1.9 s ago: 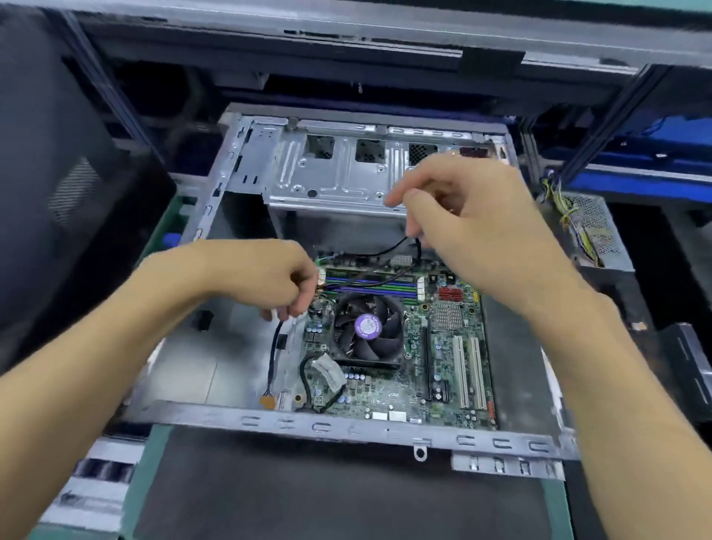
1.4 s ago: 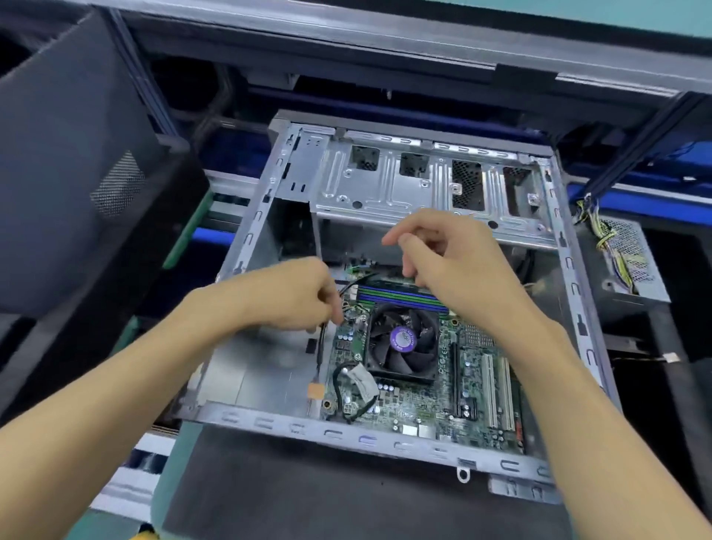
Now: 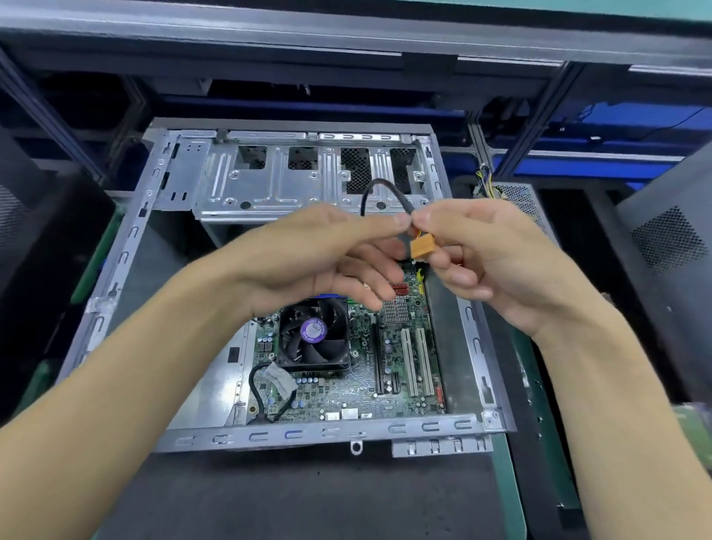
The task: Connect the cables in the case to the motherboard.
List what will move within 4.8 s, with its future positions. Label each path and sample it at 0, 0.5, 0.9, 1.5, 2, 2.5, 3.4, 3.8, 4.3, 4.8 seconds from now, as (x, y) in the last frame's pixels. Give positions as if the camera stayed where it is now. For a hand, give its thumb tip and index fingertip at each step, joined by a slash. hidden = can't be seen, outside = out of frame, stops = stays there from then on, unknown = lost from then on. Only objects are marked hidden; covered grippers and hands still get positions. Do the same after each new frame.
black cable with orange connector: (380, 183) (351, 200) (338, 223) (322, 214) (293, 187) (339, 190) (390, 268) (389, 306) (389, 299) (387, 312)
left hand: (413, 226)/(403, 263) (397, 223)/(411, 257) (373, 207)/(390, 250) (357, 191)/(368, 234) (361, 188)/(349, 218) (390, 218)/(407, 212) (440, 341)/(431, 339) (452, 377)/(450, 368) (448, 381)/(436, 373) (449, 390)/(447, 382)
right hand: (412, 220)/(412, 241) (374, 213)/(406, 241) (358, 208)/(370, 236) (345, 191)/(357, 220) (347, 191)/(354, 219) (412, 212)/(394, 228) (479, 238)/(463, 242) (494, 270)/(466, 254) stops

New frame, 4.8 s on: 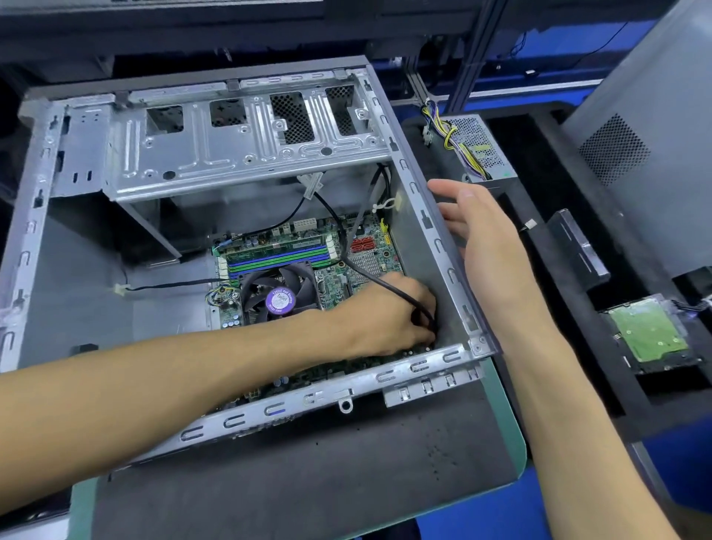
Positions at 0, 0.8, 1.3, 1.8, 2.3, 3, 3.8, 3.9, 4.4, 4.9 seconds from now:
black cable with orange connector: (357, 269) (362, 262) (355, 272) (356, 267) (356, 259) (354, 271) (363, 250) (362, 252) (363, 260) (361, 260)

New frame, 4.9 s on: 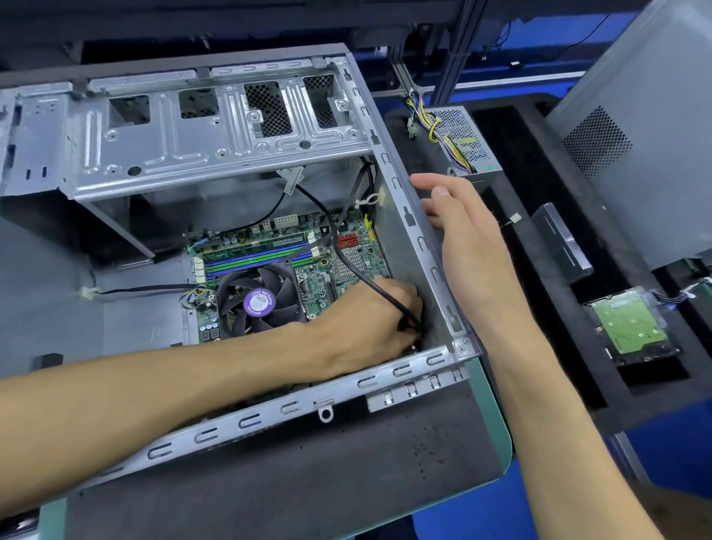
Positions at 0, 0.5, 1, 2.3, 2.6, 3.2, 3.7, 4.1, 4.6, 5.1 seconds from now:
black cable with orange connector: (344, 258) (346, 254) (361, 242) (354, 247) (352, 243) stops
right hand: (439, 190)/(408, 179) (430, 199)/(408, 180) (439, 254)/(422, 213) stops

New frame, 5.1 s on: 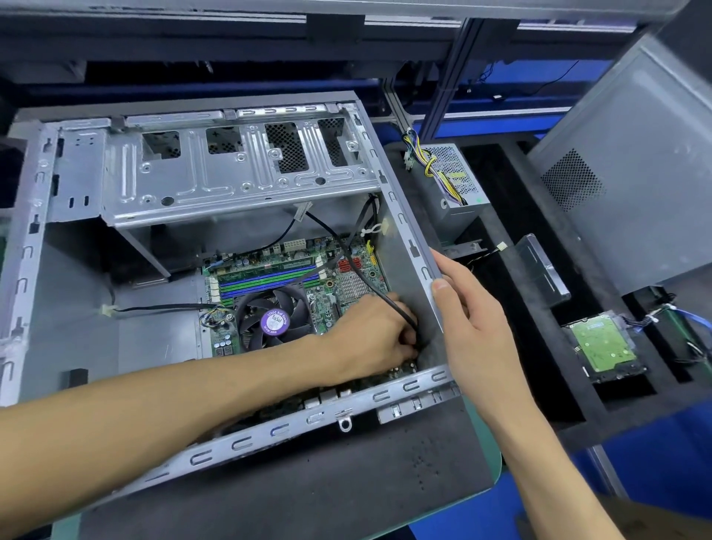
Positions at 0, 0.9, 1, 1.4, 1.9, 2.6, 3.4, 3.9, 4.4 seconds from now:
black cable with orange connector: (355, 268) (368, 263) (366, 267) (366, 269) (369, 262) (368, 263) (363, 262) (358, 263) (363, 275)
left hand: (415, 349)/(416, 339) (413, 344)/(411, 343) (412, 342)/(411, 343) (420, 348)/(420, 347) (411, 339)/(411, 342) (415, 345)/(409, 348) (415, 344)/(409, 346) (423, 345)/(419, 339) (390, 368)/(390, 366)

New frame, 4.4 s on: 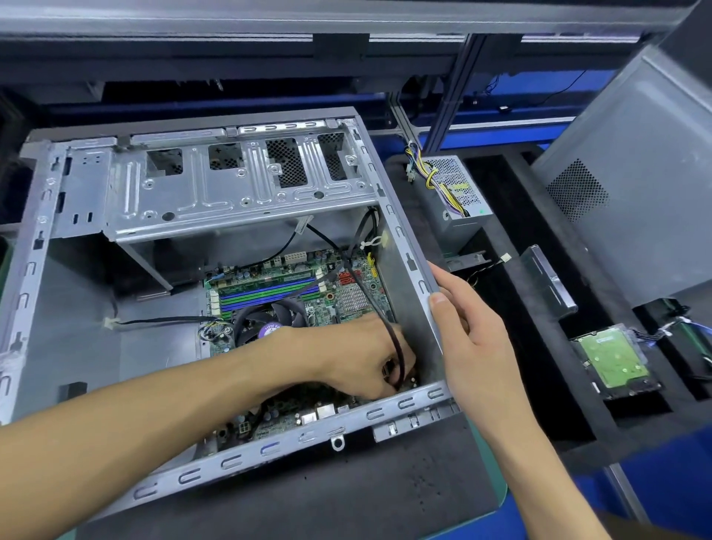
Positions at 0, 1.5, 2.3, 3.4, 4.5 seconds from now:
black cable with orange connector: (362, 287) (370, 297) (382, 265) (383, 266) (368, 283)
left hand: (389, 382)/(388, 381) (384, 399)/(382, 396) (416, 356)/(404, 358) (415, 349)/(406, 352) (420, 355)/(414, 356)
right hand: (436, 297)/(422, 262) (422, 268)/(409, 251) stops

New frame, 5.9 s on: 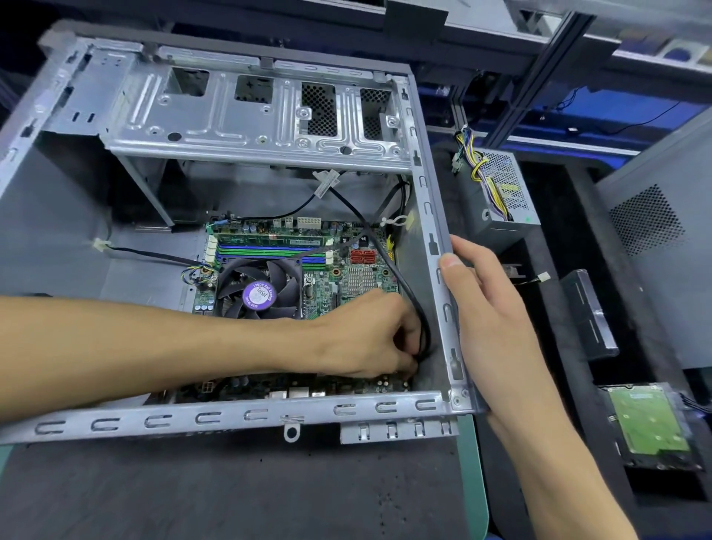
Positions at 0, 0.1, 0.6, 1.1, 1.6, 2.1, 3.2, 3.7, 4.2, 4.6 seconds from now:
black cable with orange connector: (385, 257) (384, 254) (379, 272) (379, 270) (394, 262) (383, 264) (410, 123) (422, 83) (432, 41) (433, 56)
left hand: (408, 359)/(407, 362) (410, 359)/(408, 360) (415, 361)/(419, 357) (409, 362)/(416, 355) (415, 358)/(406, 357) (409, 360)/(411, 355) (416, 297)/(419, 308) (418, 205)/(427, 236) (431, 133)/(438, 141) (438, 148)/(439, 172)
right hand: (446, 258)/(433, 235) (447, 273)/(431, 241) (453, 281)/(434, 249) (449, 283)/(433, 250) (450, 283)/(433, 250) (452, 284)/(430, 250) (450, 281)/(434, 245) (452, 280)/(434, 248) stops

